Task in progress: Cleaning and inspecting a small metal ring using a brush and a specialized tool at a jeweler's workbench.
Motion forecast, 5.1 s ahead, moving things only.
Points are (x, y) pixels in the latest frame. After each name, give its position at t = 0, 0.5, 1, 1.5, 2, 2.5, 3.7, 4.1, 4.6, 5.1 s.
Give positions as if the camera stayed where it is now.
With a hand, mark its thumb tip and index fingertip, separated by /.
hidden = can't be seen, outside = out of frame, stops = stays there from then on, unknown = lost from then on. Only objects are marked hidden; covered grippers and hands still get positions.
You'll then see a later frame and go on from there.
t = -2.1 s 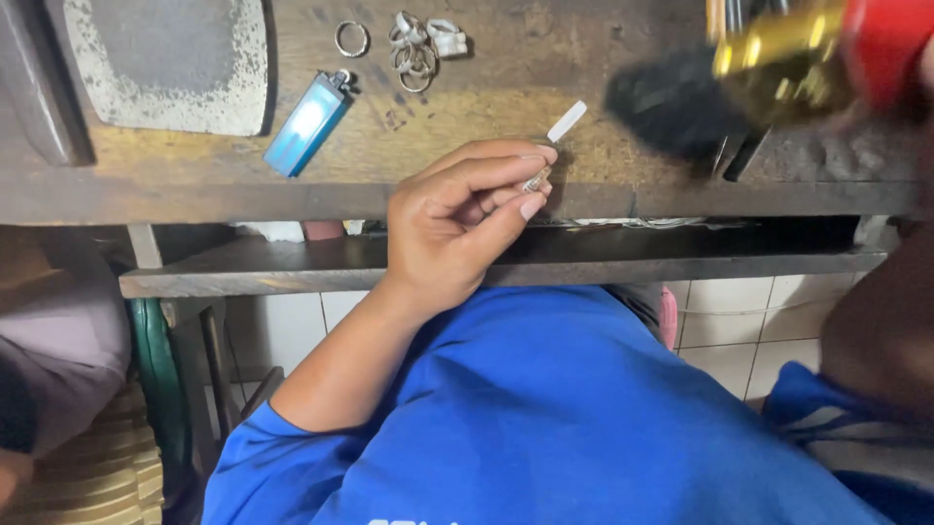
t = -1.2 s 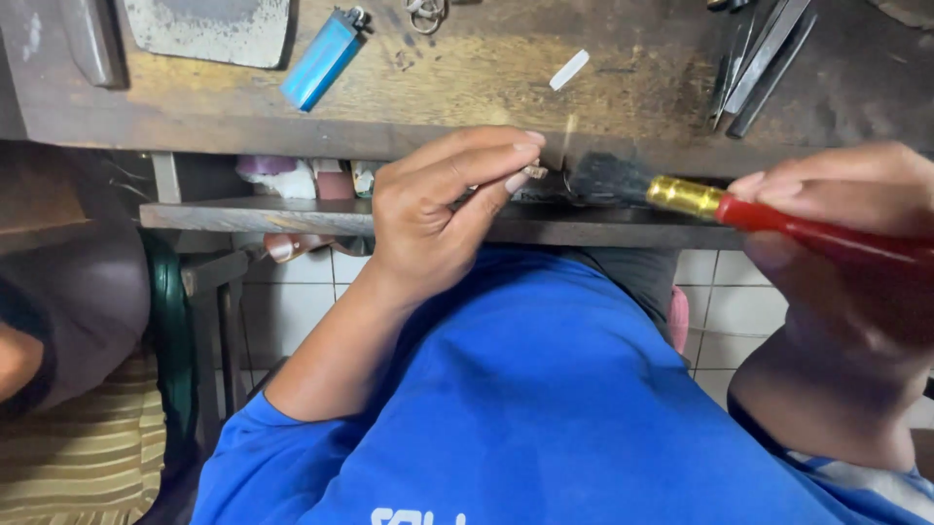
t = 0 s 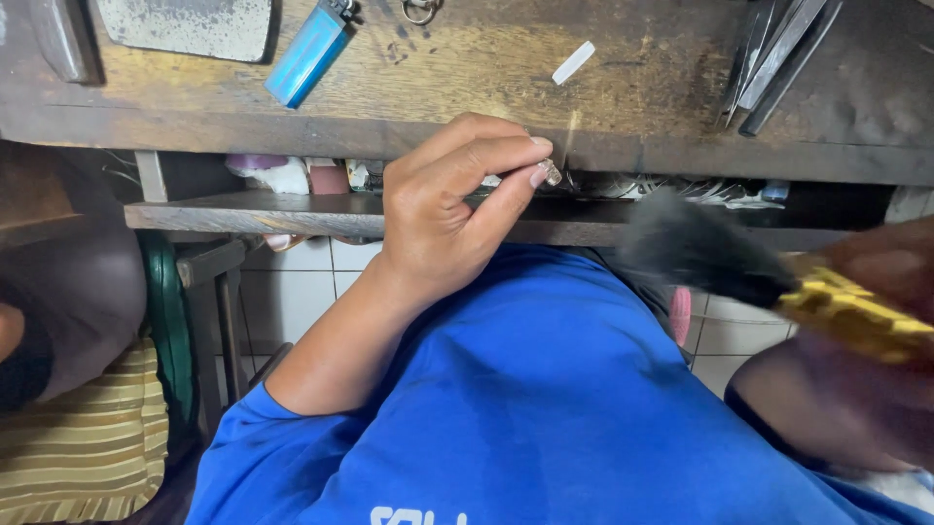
red-handled paintbrush: (861, 318) (706, 203) (704, 257) (789, 251) (828, 261) (869, 272) (760, 205) (797, 211) (885, 258) (710, 232)
small silver ring: (550, 172) (542, 166) (533, 159) (525, 153) (532, 168) (546, 170) (529, 160) (529, 156) (547, 166) (539, 156)
left hand: (545, 165)/(546, 151) (531, 166)/(541, 160) (535, 165)/(540, 164) (521, 155)/(523, 146) (531, 158)/(537, 145) (541, 163)/(539, 160) (526, 161)/(516, 170) (527, 156)/(542, 129) (542, 159)/(554, 153) (541, 160)/(539, 169)
right hand: (853, 287)/(781, 273) (712, 211)/(724, 199) (680, 221)/(689, 209) (770, 290)/(813, 258) unknown

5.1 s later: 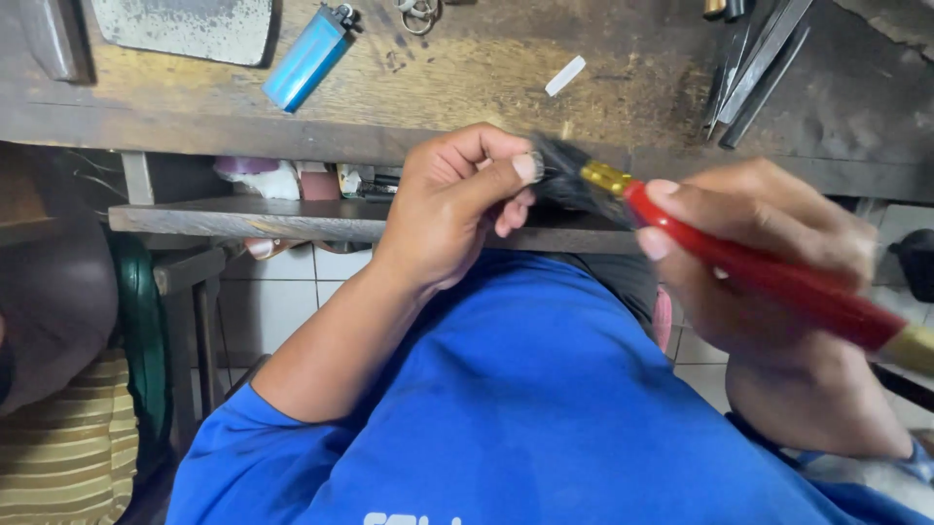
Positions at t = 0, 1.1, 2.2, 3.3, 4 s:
red-handled paintbrush: (693, 238) (738, 271) (760, 232) (716, 249) (682, 248)
small silver ring: (536, 166) (542, 165) (517, 141) outside outside
left hand: (537, 170)/(535, 178) (536, 160)/(542, 163) (522, 132)/(531, 118) outside (403, 21)/(407, 13)
right hand: (662, 221)/(668, 220) (763, 251)/(703, 262) (709, 234)/(727, 198) (681, 253)/(678, 224) (646, 251)/(645, 220)

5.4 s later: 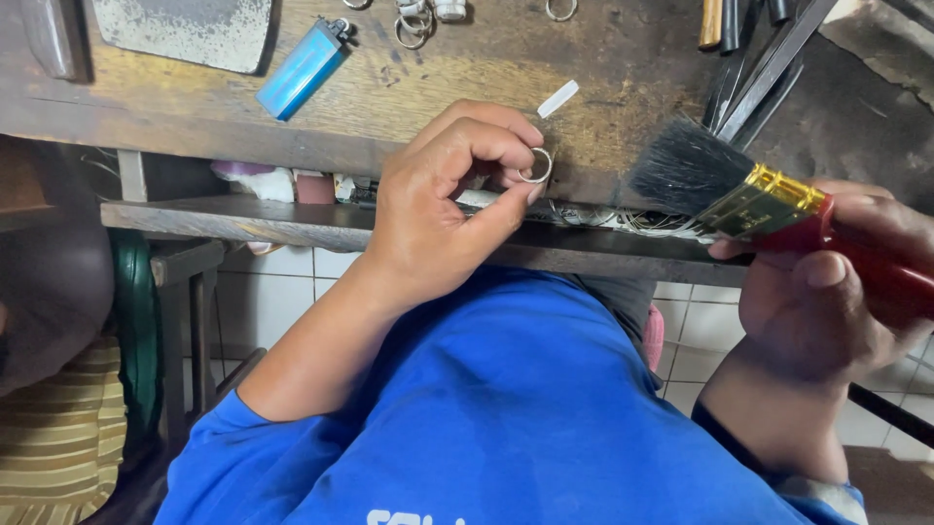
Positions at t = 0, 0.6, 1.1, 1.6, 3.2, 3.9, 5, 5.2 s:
red-handled paintbrush: (803, 222) (814, 227) (811, 233) (703, 301) (727, 348) (705, 349) (664, 298) (864, 340)
small silver ring: (534, 165) (548, 181) (543, 193) hidden hidden hidden hidden (532, 187)
left hand: (534, 174)/(524, 171) (537, 181)/(547, 165) (535, 183)/(544, 174) (556, 212)/(555, 207) (553, 182)/(543, 181) (538, 182)/(532, 195) (535, 192)/(530, 207) (521, 188)/(517, 205)
right hand: (829, 271)/(847, 217) (841, 264)/(850, 216) (846, 276)/(846, 223) (709, 320)/(707, 282) (764, 326)/(689, 323) (804, 396)/(829, 345) (698, 317)/(701, 295) (790, 379)/(809, 312)

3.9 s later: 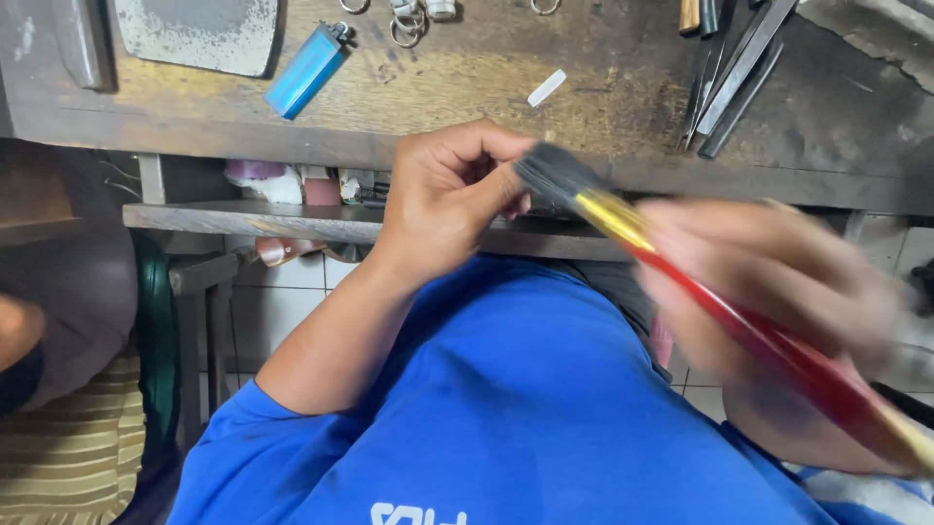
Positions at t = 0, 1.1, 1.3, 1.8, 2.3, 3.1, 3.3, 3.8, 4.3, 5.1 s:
red-handled paintbrush: (686, 284) (652, 253) (851, 285) (734, 279) (679, 227) (877, 270) (777, 216) (689, 239) (798, 319) (719, 253)
small silver ring: hidden hidden (525, 161) (547, 184) (589, 202) (535, 185) (540, 186) (538, 188) (536, 190) (539, 160)
left hand: (530, 155)/(524, 168) (528, 166)/(523, 179) (515, 163)/(511, 179) (544, 173)/(547, 165) (577, 226)/(574, 197) (536, 179)/(537, 167) (535, 182)/(538, 173) (548, 201)/(542, 191) (539, 180)/(538, 185) (538, 156)/(536, 168)
right hand: (782, 323)/(796, 262) (687, 270)/(685, 245) (784, 332)/(796, 263) (786, 293)/(737, 238) (598, 205)/(605, 193) (778, 284)/(792, 225) (777, 262)/(784, 212) (696, 241)/(682, 239) (800, 318)/(781, 251) (696, 246)/(664, 237)

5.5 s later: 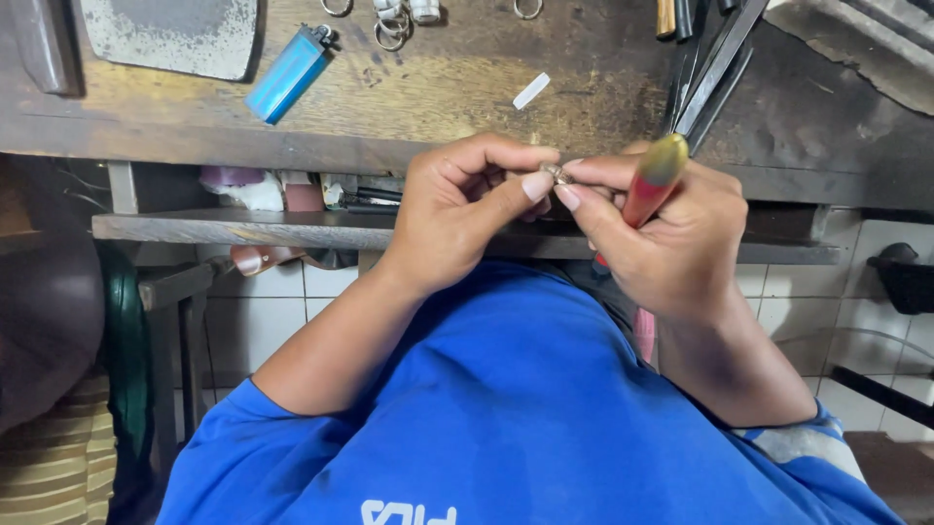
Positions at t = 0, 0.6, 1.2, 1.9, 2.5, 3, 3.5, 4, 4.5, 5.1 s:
small silver ring: (556, 175) (565, 179) (568, 185) (571, 191) (570, 189) (565, 184) (539, 157) (525, 120) (511, 51) (529, 4)
left hand: (545, 183)/(553, 159) (556, 199)/(556, 180) (559, 204)/(557, 185) (568, 201)/(565, 195) (567, 204)/(565, 195) (565, 197)/(555, 173) (533, 151)/(537, 137) (521, 114)/(524, 106) (519, 27)/(524, 15) outside
right hand: (559, 179)/(574, 179) (575, 179)/(577, 163) (570, 179)/(572, 166) (564, 179)/(563, 167) (564, 181)/(559, 170) (570, 184)/(566, 171) (575, 198)/(573, 182) (567, 210)/(562, 199) (582, 216)/(569, 207) (591, 215)/(574, 202)

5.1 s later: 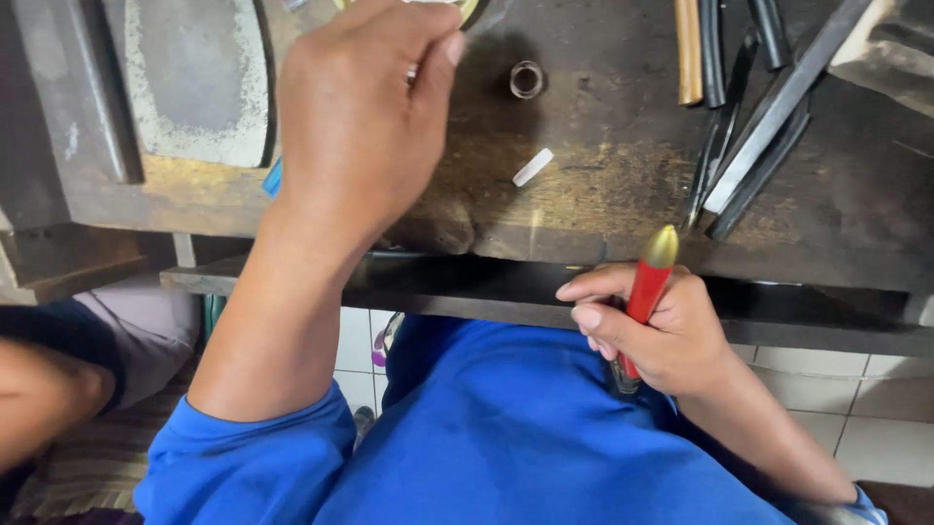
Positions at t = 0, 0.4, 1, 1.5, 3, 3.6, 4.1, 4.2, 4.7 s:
red-handled paintbrush: (639, 309) (633, 313) (637, 325) (640, 337) (640, 316) (606, 349) (699, 384) (738, 385) (822, 449)
small silver ring: hidden hidden hidden (390, 159) (369, 149) (533, 327) (514, 283) (503, 284) (502, 292)
left hand: (440, 38)/(442, 57) (356, 131)/(350, 107) (307, 170)/(322, 170) (382, 171)/(386, 172) (359, 170)/(352, 167) (537, 341)/(535, 305) (510, 283)/(518, 259) (500, 284)/(509, 260) (499, 289)/(499, 285)
right hand: (582, 314)/(567, 296) (575, 311)/(558, 297) (578, 321)/(563, 305) (577, 325)/(561, 313) (579, 315)/(561, 299) (552, 330)/(538, 320) (704, 390)/(679, 390) (787, 416)/(745, 344) (813, 500)/(770, 447)

